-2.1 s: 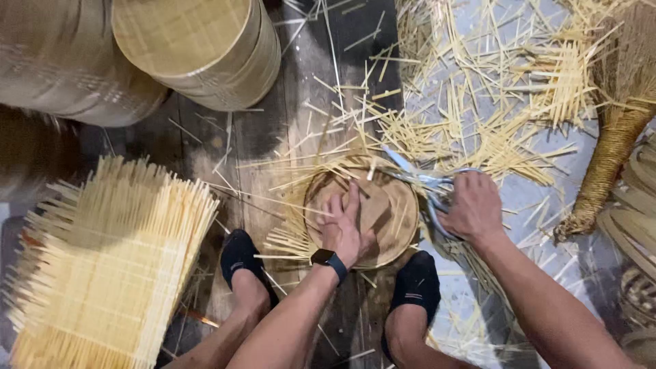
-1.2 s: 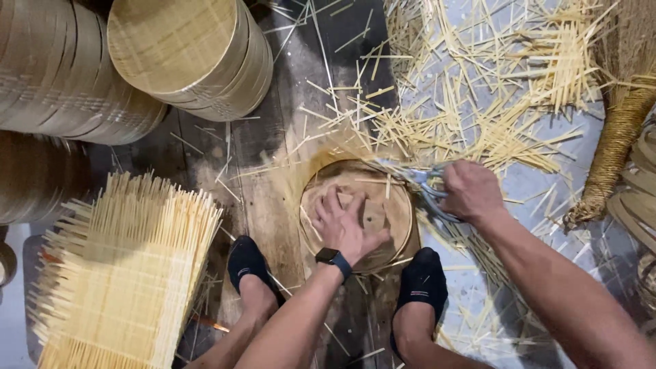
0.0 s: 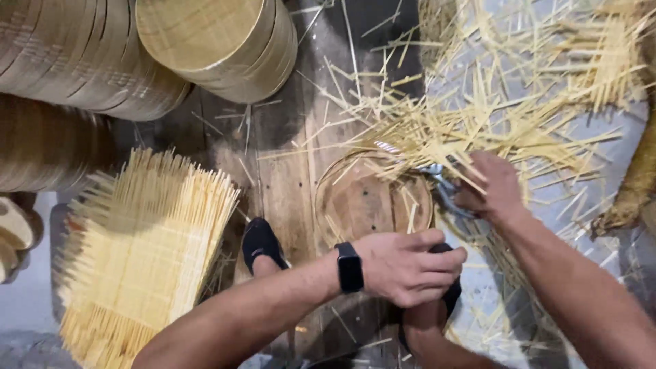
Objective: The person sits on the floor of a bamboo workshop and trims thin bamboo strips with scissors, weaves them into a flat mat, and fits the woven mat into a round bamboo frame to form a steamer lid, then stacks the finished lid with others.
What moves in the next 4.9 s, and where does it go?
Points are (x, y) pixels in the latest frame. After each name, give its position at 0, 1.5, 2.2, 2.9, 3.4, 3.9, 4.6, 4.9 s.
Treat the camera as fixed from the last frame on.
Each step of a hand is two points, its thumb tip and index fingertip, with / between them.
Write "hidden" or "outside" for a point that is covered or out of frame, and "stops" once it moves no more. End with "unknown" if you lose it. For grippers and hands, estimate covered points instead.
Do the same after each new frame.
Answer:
large blue-grey scissors: (435, 174) (442, 180) (505, 179) stops
round wooden mold with block handle: (372, 205) (375, 215) (381, 220) (380, 221) (380, 224) (379, 205) (434, 212) (543, 221)
round woven bamboo steamer lid: (372, 205) (375, 215) (381, 220) (381, 221) (380, 224) (379, 206) (391, 203) (361, 203)
left hand: (420, 292)/(437, 280) (376, 245)/(387, 192) (385, 160)/(377, 157) (333, 183)/(330, 186) (325, 202)/(328, 198) (342, 233)/(350, 229) (360, 181)/(359, 166) (319, 169)/(317, 163)
right hand: (459, 197)/(464, 176) (448, 202)/(470, 178) (439, 210)/(446, 200) (436, 231)/(441, 229) (446, 228)/(442, 221) (422, 236)/(419, 240) (448, 237)/(454, 202) (587, 246)/(578, 205)

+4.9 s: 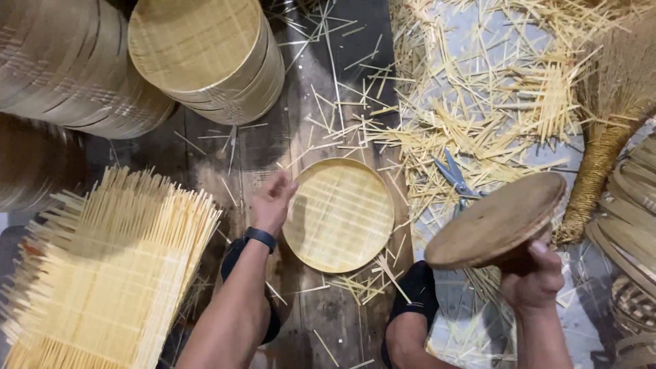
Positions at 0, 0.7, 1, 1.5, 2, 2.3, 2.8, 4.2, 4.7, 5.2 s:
round wooden mold with block handle: (497, 222) (483, 224) (484, 228) (480, 226) (414, 217) (366, 211) (362, 211) hidden hidden hidden
round woven bamboo steamer lid: (337, 215) (349, 133) (163, 3) (175, 11) (187, 27) stops
woven bamboo mat: (111, 275) (111, 275) (111, 275) (111, 275) (111, 275) (111, 275) (116, 296) (357, 210) (364, 215) (360, 214)
left hand: (297, 183)/(295, 178) (305, 191)/(311, 182) (188, 79)/(204, 65) (198, 89)/(209, 70) (237, 124)/(232, 94) (318, 216)/(322, 211) (191, 282)/(148, 268) (359, 273)/(361, 256) (332, 236)/(308, 214) (330, 234)/(308, 216)
right hand: (533, 242)/(524, 209) (516, 240)/(506, 219) (517, 242)/(502, 218) (521, 237)/(510, 214) unknown

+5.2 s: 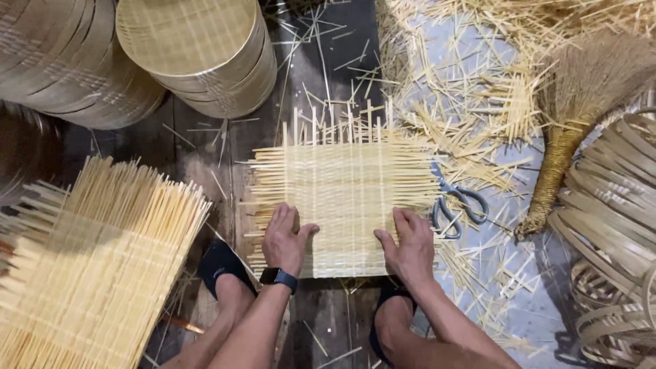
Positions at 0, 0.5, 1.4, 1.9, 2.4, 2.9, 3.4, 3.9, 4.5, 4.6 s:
thin bamboo hoop: hidden outside (403, 189) (397, 356) (356, 190) (357, 230) (346, 197) (343, 211) stops
left hand: (315, 229)/(293, 212) (324, 231)/(312, 211) (368, 241)/(377, 213) (319, 185)/(337, 255) (265, 193)/(281, 198) (272, 182)/(277, 199) (267, 197)/(277, 186) (286, 208)/(284, 206) (294, 212)/(288, 210) (293, 214)/(288, 211)
right hand: (380, 235)/(398, 213) (655, 331)/outside (401, 216)/(409, 211) (327, 282)/(332, 265) (450, 173)/(426, 178) (432, 179)/(412, 174) (405, 192)/(407, 174) (395, 199)/(400, 189) (397, 202)/(401, 199) (396, 202)/(400, 200)

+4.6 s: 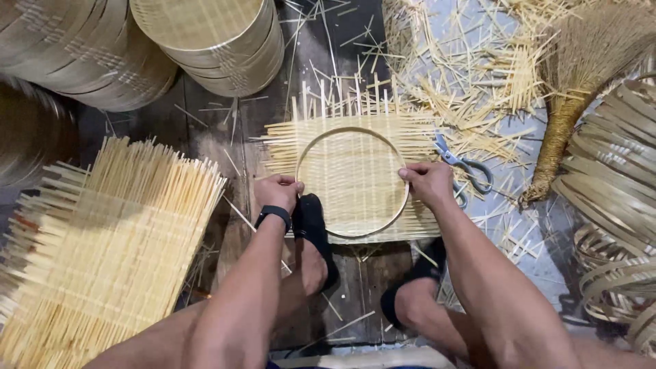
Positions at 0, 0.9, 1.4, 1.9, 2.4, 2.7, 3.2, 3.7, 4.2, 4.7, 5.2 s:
large blue-grey scissors: (454, 162) (454, 162) (454, 162) (454, 162) (454, 162) (454, 162) (454, 162) (449, 166) (453, 183) (441, 189) (437, 174)
woven bamboo mat: (352, 176) (359, 162) (353, 161) (353, 166) (358, 169) (358, 180) (389, 134) (380, 163) (373, 167) (376, 161) (380, 164)
thin bamboo hoop: (353, 182) (364, 179) (355, 184) (352, 188) (355, 188) (355, 193) (376, 146) (365, 178) (361, 183) (363, 176) (366, 179)
left hand: (300, 189)/(294, 187) (351, 134)/(351, 130) (343, 133)/(342, 130) (341, 125)/(337, 137) (328, 139)/(323, 150) (315, 141)/(311, 158) (363, 165)/(342, 153) (365, 203)/(376, 154) (368, 197)/(365, 155) (385, 185)/(357, 141) (380, 184)/(358, 147)
right hand: (401, 175)/(405, 174) (328, 238)/(329, 198) (351, 141)/(351, 125) (364, 133)/(365, 132) (375, 138)/(373, 149) (381, 136)/(379, 149) (508, 158)/(511, 158) (453, 199)/(471, 181) (452, 212)/(459, 200) (438, 205)/(456, 191) (431, 187)/(451, 178)

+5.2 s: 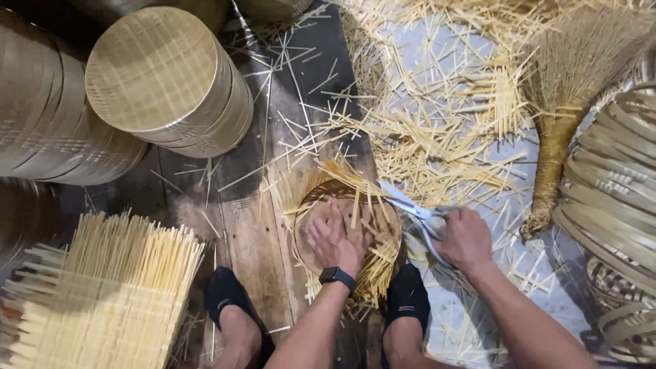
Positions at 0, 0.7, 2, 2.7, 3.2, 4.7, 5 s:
large blue-grey scissors: (425, 216) (423, 215) (398, 211) (394, 205) (393, 206) (394, 204) (402, 210)
round wooden mold with block handle: (345, 232) (347, 242) (345, 252) (338, 251) (335, 248) stops
woven bamboo mat: (345, 231) (345, 242) (342, 251) (336, 250) stops
thin bamboo hoop: (345, 232) (347, 242) (345, 252) (338, 251) (335, 248) stops
left hand: (363, 234)/(332, 198) (358, 260)/(347, 217) (354, 278)/(348, 249) (359, 264)/(321, 217) (352, 263)/(312, 219) (359, 276)/(341, 230) (362, 272)/(341, 227)
right hand: (421, 232)/(444, 218) (426, 221)/(435, 207) (414, 218)/(421, 201) (414, 215)/(418, 199) (414, 217)/(417, 203) (400, 213)/(417, 194) (406, 226)/(427, 203)

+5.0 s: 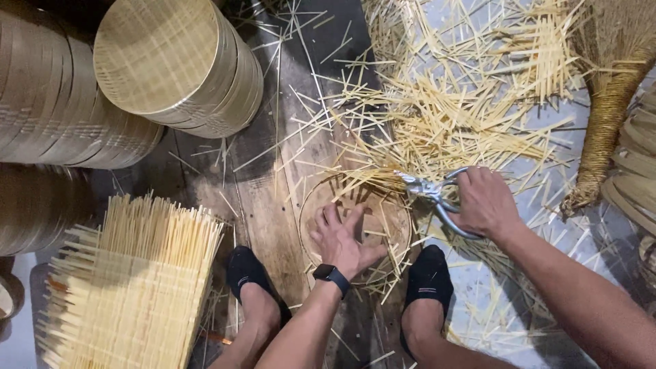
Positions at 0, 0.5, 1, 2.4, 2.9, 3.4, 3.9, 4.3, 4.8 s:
large blue-grey scissors: (430, 191) (423, 189) (413, 186) (478, 166) stops
round wooden mold with block handle: (356, 228) (355, 231) (359, 232) (368, 238) (369, 234) (368, 241) (366, 218) (389, 192) (399, 206)
woven bamboo mat: (356, 228) (355, 231) (359, 232) (368, 238) (369, 234) (368, 241) (366, 218) (380, 185) (390, 198)
thin bamboo hoop: (356, 228) (355, 231) (359, 232) (368, 238) (369, 234) (368, 241) (366, 218) (382, 187) (392, 200)
left hand: (385, 254)/(364, 207) (389, 254)/(373, 211) (370, 268)/(378, 233) (388, 179)/(382, 176) (347, 175)/(340, 178) (317, 212)/(313, 215) (327, 245)/(333, 248) (355, 241)/(345, 217) (348, 240)/(340, 216)
right hand: (435, 206)/(459, 182) (434, 199)/(445, 181) (440, 194)/(442, 184) (422, 222)/(425, 217) (419, 229)/(429, 224) (422, 238)/(424, 239) (412, 243)/(409, 248) (381, 234)/(414, 182) (395, 226)/(399, 214)

